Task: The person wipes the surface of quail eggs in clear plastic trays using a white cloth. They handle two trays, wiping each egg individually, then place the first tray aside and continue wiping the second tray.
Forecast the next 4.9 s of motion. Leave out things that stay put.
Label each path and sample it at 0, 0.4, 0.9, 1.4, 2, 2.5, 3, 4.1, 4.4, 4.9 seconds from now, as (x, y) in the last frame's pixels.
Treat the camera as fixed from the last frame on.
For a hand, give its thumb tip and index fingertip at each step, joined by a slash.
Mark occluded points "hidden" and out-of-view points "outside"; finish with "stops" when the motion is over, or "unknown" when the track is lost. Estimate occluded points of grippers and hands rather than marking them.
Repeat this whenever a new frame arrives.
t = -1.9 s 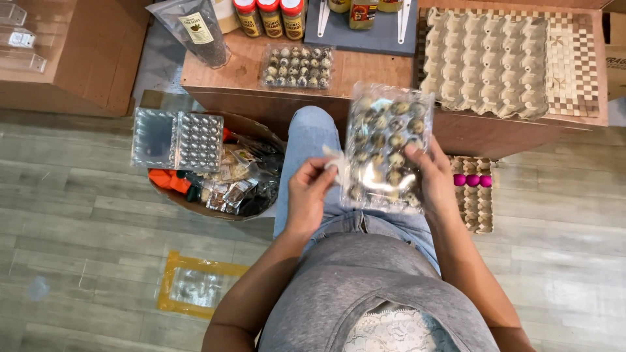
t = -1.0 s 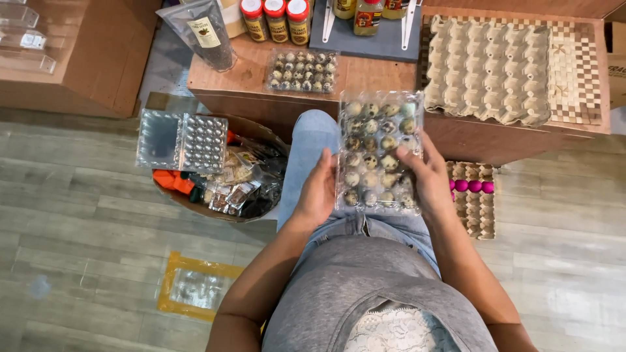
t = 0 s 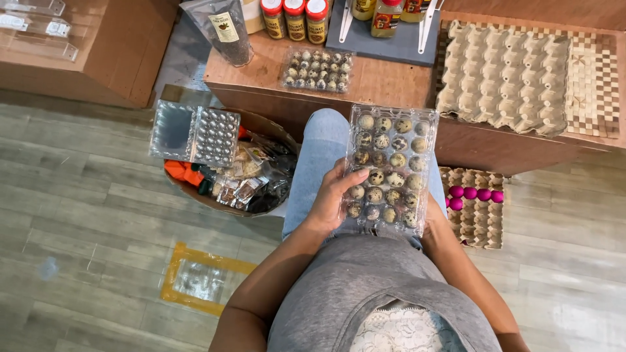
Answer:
clear plastic tray of quail eggs: (389, 168) (387, 168) (395, 171) (385, 165) (385, 171) (381, 167) (385, 175) (385, 169) (378, 161) (380, 154)
small white cloth: hidden hidden hidden hidden hidden hidden hidden (434, 146) (421, 192) hidden
left hand: (369, 175)/(366, 162) (368, 175)/(367, 163) (375, 178)/(373, 167) (365, 174)/(361, 166) (363, 176)/(363, 168) (361, 175)/(361, 162) (364, 180)/(366, 171) (364, 173)/(362, 163) (358, 165)/(361, 156) (357, 160)/(357, 153)
right hand: (395, 189)/(377, 156) (390, 182)/(376, 170) (388, 183)/(377, 175) (388, 180)/(381, 173) (406, 165)/(404, 162) (409, 168)/(411, 160) (417, 151)/(418, 141) (411, 152)/(418, 143) (411, 201)/(416, 193) (381, 180)/(377, 173)

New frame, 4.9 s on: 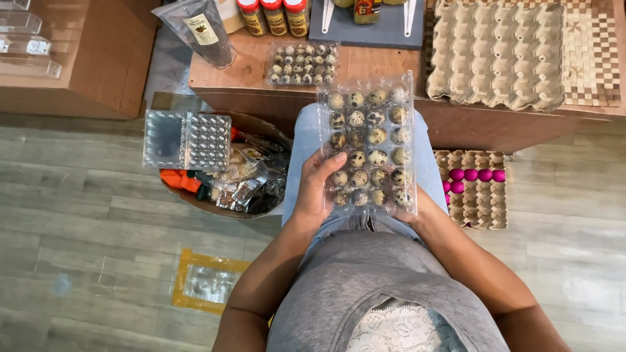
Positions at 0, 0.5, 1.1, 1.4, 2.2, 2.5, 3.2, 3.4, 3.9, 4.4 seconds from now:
clear plastic tray of quail eggs: (368, 148) (358, 137) (365, 130) (353, 124) (361, 155) (351, 150) (372, 163) (363, 152) (365, 156) (371, 169)
small white cloth: hidden hidden (362, 202) (350, 202) (422, 118) (410, 169) (391, 122) (365, 167) (365, 166) (360, 114)
left hand: (344, 156)/(345, 148) (341, 147)/(338, 135) (348, 142)/(346, 133) (340, 139)/(336, 129) (346, 161)/(344, 150) (335, 157)/(334, 147) (353, 166)/(356, 153) (348, 161)/(350, 147) (349, 166)/(351, 153) (355, 174)/(354, 163)
right hand: (372, 173)/(368, 166) (366, 166)/(356, 168) (375, 198)/(364, 191) (352, 198)/(349, 195) (420, 121)/(430, 106) (405, 175)/(410, 161) (395, 137)/(389, 123) (370, 177)/(364, 177) (364, 186)/(355, 173) (368, 114)/(358, 112)

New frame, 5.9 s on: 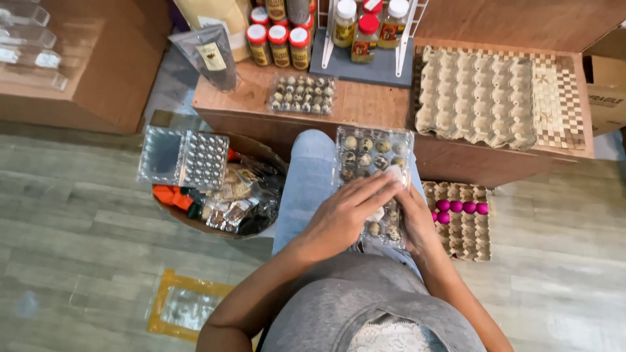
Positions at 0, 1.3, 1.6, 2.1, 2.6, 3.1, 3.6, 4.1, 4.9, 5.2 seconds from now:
clear plastic tray of quail eggs: (373, 186) (373, 188) (375, 189) (379, 189) (399, 168) (399, 167) (385, 178) (410, 138) (400, 146) (381, 164)
small white cloth: (389, 182) (399, 131) (384, 136) (361, 137) (362, 151) (351, 195) (345, 147) (356, 182) (334, 181) (339, 167)
left hand: (372, 201)/(401, 184) (392, 133)/(394, 137) (395, 133)/(388, 139) (374, 138)/(364, 144) (365, 145)/(370, 138) (350, 194)/(355, 177) (343, 146)/(343, 132) (354, 190)/(351, 167) (331, 181)/(324, 167) (342, 173)/(335, 164)
right hand: (399, 182)/(391, 172) (407, 177)/(401, 170) (410, 177)/(403, 170) (405, 170)/(395, 163) (444, 169)/(431, 168) (445, 163)/(433, 163) (427, 164)/(419, 168) (455, 147)/(436, 149) (444, 153)/(430, 155) (411, 159)/(395, 158)

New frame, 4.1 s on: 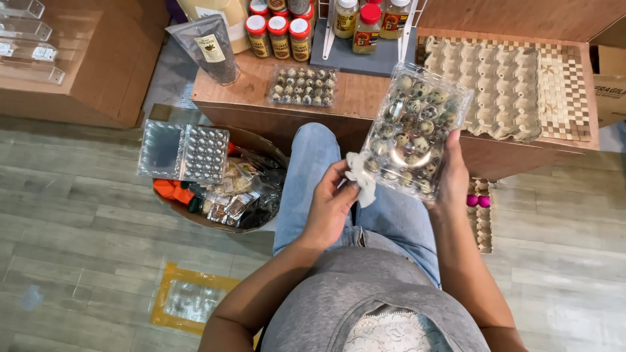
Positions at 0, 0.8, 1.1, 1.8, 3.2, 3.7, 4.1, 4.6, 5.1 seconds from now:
clear plastic tray of quail eggs: (415, 132) (404, 140) (385, 158) (362, 173) (363, 164) stops
small white cloth: (361, 177) (338, 176) (343, 161) (362, 165) (360, 178) (347, 183) (340, 159) (342, 182) (337, 154)
left hand: (359, 184)/(355, 161) (335, 176)/(328, 162) (347, 168)/(340, 158) (359, 178)/(350, 164) (329, 150)/(341, 153) stops
right hand: (461, 140)/(441, 143) (450, 147)/(435, 149) (417, 153)/(400, 152) (393, 161)/(393, 159) (369, 190)/(362, 191) (359, 199)/(350, 196) (347, 175)/(340, 171) (346, 198)/(344, 194) (348, 173)/(337, 165)

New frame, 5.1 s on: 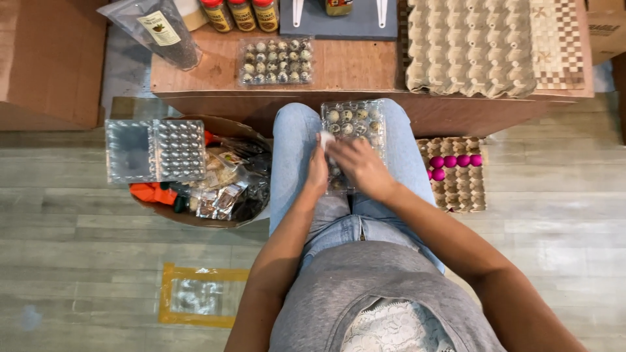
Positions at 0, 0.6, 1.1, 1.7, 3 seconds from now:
clear plastic tray of quail eggs: (354, 146) (354, 150) (354, 151) (354, 146) (323, 100)
small white cloth: (327, 141) (336, 118) (342, 101) (346, 150) (356, 113)
left hand: (321, 135)/(329, 137) (317, 136)/(324, 136) (322, 137)/(329, 137) (319, 136)/(329, 137) (266, 75)/(298, 86)
right hand: (341, 161)/(328, 154) (319, 100)/(332, 102) (339, 84)/(345, 88) (346, 186)/(337, 163) (343, 84)/(338, 83)

